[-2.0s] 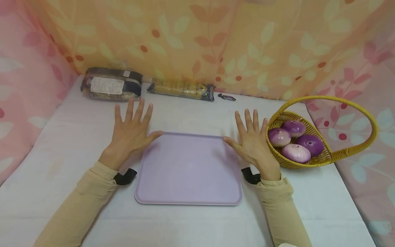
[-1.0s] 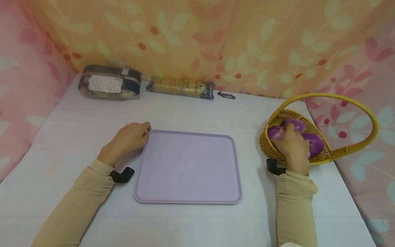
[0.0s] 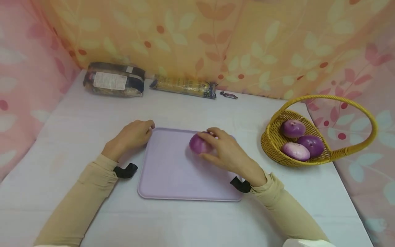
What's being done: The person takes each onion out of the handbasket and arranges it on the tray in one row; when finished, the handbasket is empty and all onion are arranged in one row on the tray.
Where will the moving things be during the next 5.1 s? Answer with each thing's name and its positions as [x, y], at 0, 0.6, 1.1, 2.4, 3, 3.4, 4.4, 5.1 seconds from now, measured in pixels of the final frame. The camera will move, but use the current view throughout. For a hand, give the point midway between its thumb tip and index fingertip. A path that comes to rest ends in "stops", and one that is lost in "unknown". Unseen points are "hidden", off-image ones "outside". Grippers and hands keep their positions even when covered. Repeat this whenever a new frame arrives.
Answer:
purple and white onion: [200, 143] [166, 148] [156, 147] stops
pale purple onion: [296, 152] [296, 152] [296, 152] [295, 147] [221, 142] [203, 147] [181, 147] [182, 145]
right hand: [200, 145] [163, 151] [151, 151] [294, 144] [222, 144] [200, 152] [178, 148] [289, 131]

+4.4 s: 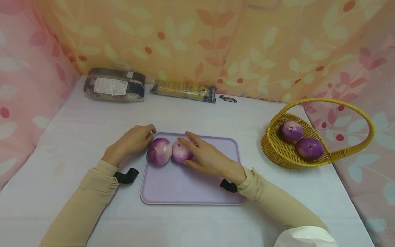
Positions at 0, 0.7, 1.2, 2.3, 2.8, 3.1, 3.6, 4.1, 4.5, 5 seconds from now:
dark purple onion: [310, 148] [309, 147] [309, 146] [232, 150] [213, 148] [207, 148] stops
right hand: [180, 152] [288, 133] [306, 144] [228, 151] [211, 149] [204, 150] [202, 149] [258, 133] [296, 126] [292, 134]

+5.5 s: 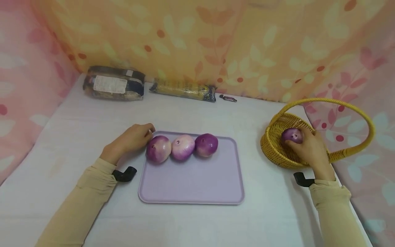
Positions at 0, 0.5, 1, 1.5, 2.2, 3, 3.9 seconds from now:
small purple onion: [293, 138] [260, 135] [232, 148] [228, 145] stops
left hand: [151, 133] [152, 133] [151, 133] [151, 133] [151, 133] [152, 128] [173, 145]
right hand: [294, 134] [258, 137] [230, 149] [226, 145] [223, 147] [221, 146] [217, 148]

